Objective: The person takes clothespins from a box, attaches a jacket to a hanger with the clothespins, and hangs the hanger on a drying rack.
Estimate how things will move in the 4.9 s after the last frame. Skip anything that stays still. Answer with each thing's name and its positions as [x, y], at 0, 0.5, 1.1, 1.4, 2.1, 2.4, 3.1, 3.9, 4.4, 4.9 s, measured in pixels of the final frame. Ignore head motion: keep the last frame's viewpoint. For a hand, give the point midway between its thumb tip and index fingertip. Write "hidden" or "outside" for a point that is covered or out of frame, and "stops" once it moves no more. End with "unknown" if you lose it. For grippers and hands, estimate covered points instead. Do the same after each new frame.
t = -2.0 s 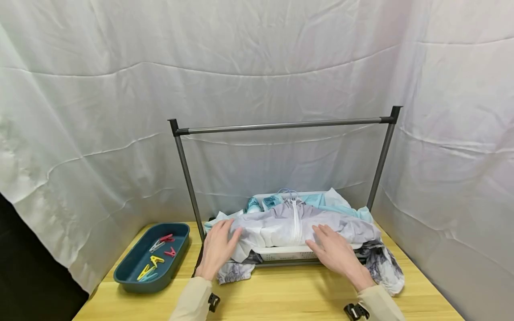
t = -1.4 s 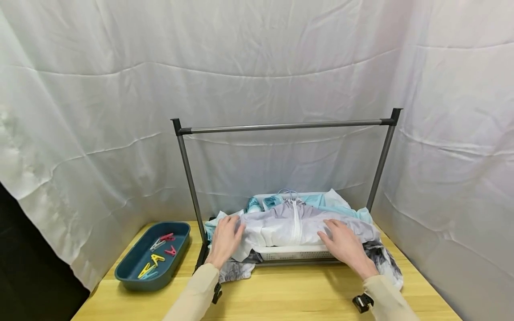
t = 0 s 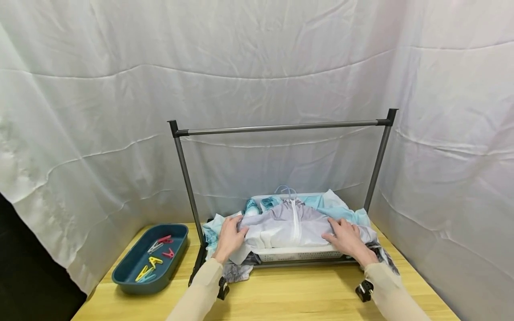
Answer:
lavender and white jacket on a light blue hanger: [294, 225] [295, 222] [293, 223] [294, 225] [297, 225] [298, 226] [297, 222] [294, 219] [298, 241] [294, 221]
left hand: [247, 221] [244, 218] [243, 218] [245, 218] [247, 223] [248, 224] [253, 221] [246, 212] [255, 235] [249, 219]
right hand: [327, 226] [330, 222] [330, 217] [332, 219] [340, 225] [341, 229] [341, 218] [332, 205] [336, 231] [331, 209]

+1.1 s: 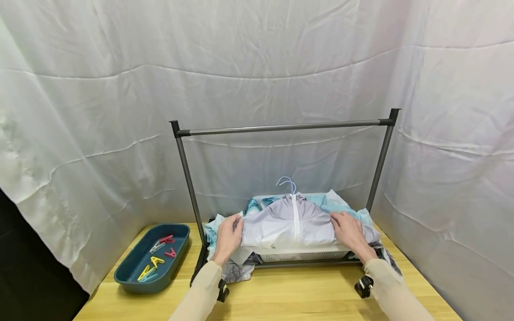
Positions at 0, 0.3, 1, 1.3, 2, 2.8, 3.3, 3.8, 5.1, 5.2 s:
lavender and white jacket on a light blue hanger: [295, 223] [295, 225] [299, 225] [299, 226] [299, 222] [295, 220] [299, 241] [295, 221] [292, 201] [293, 201]
left hand: [245, 218] [246, 218] [249, 223] [249, 224] [254, 221] [248, 212] [256, 235] [250, 219] [230, 188] [231, 189]
right hand: [332, 217] [334, 219] [342, 226] [343, 229] [343, 218] [334, 206] [338, 232] [333, 209] [336, 186] [338, 188]

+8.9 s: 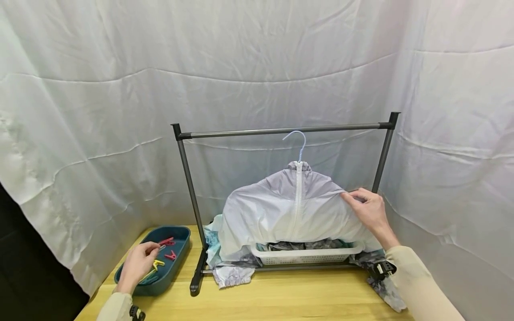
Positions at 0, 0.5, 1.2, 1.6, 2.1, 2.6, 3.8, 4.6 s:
teal clothespin: [150, 279] [150, 279] hidden hidden hidden [155, 265] [168, 232] [194, 217]
left hand: [161, 248] [150, 253] [154, 268] [153, 269] [158, 272] [157, 270] [173, 228] [196, 213]

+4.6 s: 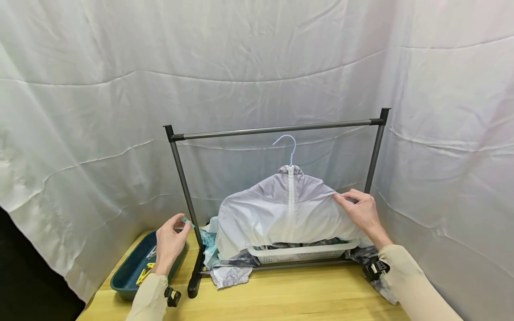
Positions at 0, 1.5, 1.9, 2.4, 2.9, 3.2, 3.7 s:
teal clothespin: [188, 222] [213, 200] [219, 194] [230, 190] [250, 186] [268, 185] [293, 180]
left hand: [190, 218] [213, 196] [219, 191] [233, 190] [253, 185] [269, 183] [295, 182]

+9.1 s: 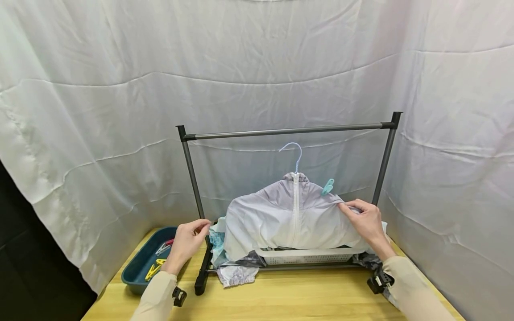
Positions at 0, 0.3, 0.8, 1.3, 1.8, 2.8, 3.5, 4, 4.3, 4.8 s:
yellow clothespin: [153, 272] [153, 272] hidden hidden hidden hidden hidden [159, 260] [159, 254] [159, 248]
left hand: [212, 226] [202, 234] [178, 245] [164, 262] [162, 269] [162, 269] [163, 266] [167, 260] [167, 255] [164, 244]

